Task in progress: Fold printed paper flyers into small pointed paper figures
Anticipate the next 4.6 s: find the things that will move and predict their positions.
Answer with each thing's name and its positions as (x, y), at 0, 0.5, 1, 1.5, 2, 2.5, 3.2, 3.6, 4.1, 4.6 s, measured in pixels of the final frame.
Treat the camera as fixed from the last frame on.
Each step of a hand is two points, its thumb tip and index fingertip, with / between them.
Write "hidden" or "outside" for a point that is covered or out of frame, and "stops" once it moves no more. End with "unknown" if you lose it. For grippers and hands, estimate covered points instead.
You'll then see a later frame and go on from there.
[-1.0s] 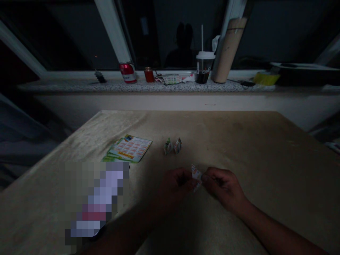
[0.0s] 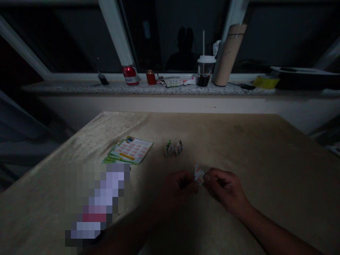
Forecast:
left hand: (198, 186)/(195, 188) (195, 177)/(195, 185) (196, 178)/(198, 186) (198, 181)/(199, 185) (195, 180)/(196, 176) (196, 178)/(197, 175) (193, 182)/(198, 178) (194, 181)/(197, 183) (195, 190)/(201, 186) (194, 185)/(195, 180)
right hand: (205, 176)/(209, 190) (204, 178)/(208, 192) (202, 178)/(208, 191) (200, 176)/(204, 183) (197, 182)/(201, 186) (199, 180)/(199, 186) (203, 178)/(201, 191) (210, 187)/(202, 196) (201, 191)/(197, 196) (198, 185)/(201, 179)

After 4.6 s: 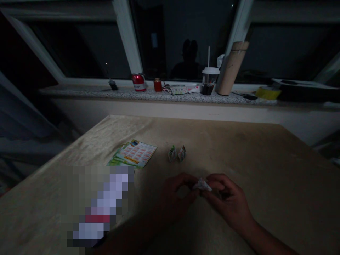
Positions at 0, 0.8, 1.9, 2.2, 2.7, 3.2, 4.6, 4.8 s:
small folded printed paper: (202, 185) (204, 190) (206, 193) (206, 190) (207, 196) (206, 194) (203, 189) (203, 191)
left hand: (197, 191)/(199, 187) (198, 189)/(201, 192) (200, 191)/(201, 196) (201, 190)/(199, 196) (203, 196)/(200, 207) (204, 193)/(201, 203) (202, 193)/(202, 200) (203, 194)/(205, 199)
right hand: (202, 192)/(205, 185) (199, 196)/(200, 197) (200, 196)/(204, 202) (203, 191)/(204, 195) (202, 197)/(205, 211) (207, 192)/(208, 200) (206, 194)/(207, 206) (207, 195)/(207, 206)

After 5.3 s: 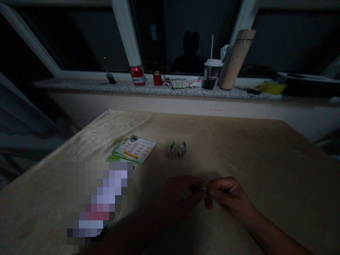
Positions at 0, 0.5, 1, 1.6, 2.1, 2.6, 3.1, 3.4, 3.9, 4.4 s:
small folded printed paper: (203, 190) (205, 191) (204, 192) (209, 200) (208, 197) (203, 194) (204, 197) (204, 201) (202, 196) (203, 187)
left hand: (205, 195)/(205, 193) (204, 193)/(209, 204) (203, 191)/(202, 202) (209, 196)/(207, 211) (208, 198)/(205, 216) (206, 192)/(202, 212) (204, 186)/(202, 209) (208, 193)/(201, 213) (202, 190)/(193, 205) (199, 182)/(190, 196)
right hand: (208, 192)/(208, 202) (208, 192)/(207, 202) (206, 191)/(209, 203) (208, 189)/(209, 205) (208, 188)/(210, 202) (204, 194)/(209, 214) (206, 199)/(209, 221) (207, 198)/(211, 219) (205, 193)/(209, 211) (206, 192)/(211, 206)

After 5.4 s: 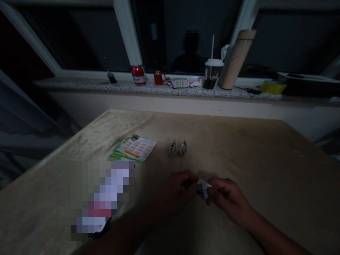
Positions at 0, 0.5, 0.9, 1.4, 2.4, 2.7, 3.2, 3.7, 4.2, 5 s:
small folded printed paper: (203, 188) (206, 194) (206, 195) (205, 197) (204, 195) (205, 191) (206, 191) (208, 197) stops
left hand: (197, 188)/(200, 190) (204, 187)/(199, 195) (204, 192)/(198, 197) (207, 191)/(201, 199) (208, 185)/(203, 194) (202, 181)/(203, 188) (210, 197)/(198, 206) (210, 198)/(199, 211) (210, 194)/(206, 213) (207, 192)/(201, 207)
right hand: (207, 189)/(209, 203) (207, 202)/(209, 214) (207, 198)/(209, 207) (207, 198)/(218, 210) (208, 192)/(207, 189) (209, 190)/(211, 190) (213, 192)/(209, 198) (213, 194)/(218, 212) (213, 191)/(214, 211) (211, 194)/(213, 218)

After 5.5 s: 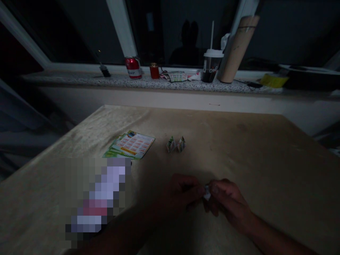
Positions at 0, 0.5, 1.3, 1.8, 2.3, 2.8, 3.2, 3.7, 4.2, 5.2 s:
small folded printed paper: (207, 193) (204, 187) (202, 181) (201, 184) (201, 203) (205, 195) (203, 176) (216, 179) (213, 186) (203, 182)
left hand: (207, 189)/(201, 204) (210, 194)/(206, 194) (199, 176)/(194, 188) (199, 183)/(194, 192) (204, 194)/(194, 203) (198, 184)/(192, 194) (189, 172)/(189, 180) (204, 192)/(203, 201) (211, 197)/(206, 197) (200, 183)/(198, 189)
right hand: (212, 187)/(213, 209) (211, 184)/(212, 203) (202, 186)/(209, 198) (203, 185)/(208, 196) (202, 197)/(210, 211) (206, 186)/(216, 203) (215, 171)/(211, 182) (226, 165)/(221, 175) (215, 173)/(212, 178) (206, 182)/(208, 193)

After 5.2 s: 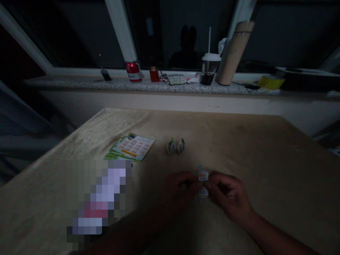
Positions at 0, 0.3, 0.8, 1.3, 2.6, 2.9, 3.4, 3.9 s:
small folded printed paper: (203, 183) (203, 186) (204, 193) (203, 199) (191, 200) (200, 189) (197, 190) (198, 187)
left hand: (200, 184)/(198, 190) (201, 186)/(198, 193) (203, 192)/(197, 198) (204, 197)/(194, 203) (200, 191)/(199, 201) (198, 192)/(197, 186) (198, 193)/(198, 194) (197, 189)/(195, 190)
right hand: (206, 183)/(208, 194) (206, 183)/(212, 198) (205, 188)/(210, 204) (206, 190)/(211, 207) (207, 197)/(200, 192) (208, 193)/(203, 196) (206, 193)/(203, 197) (207, 190)/(207, 194)

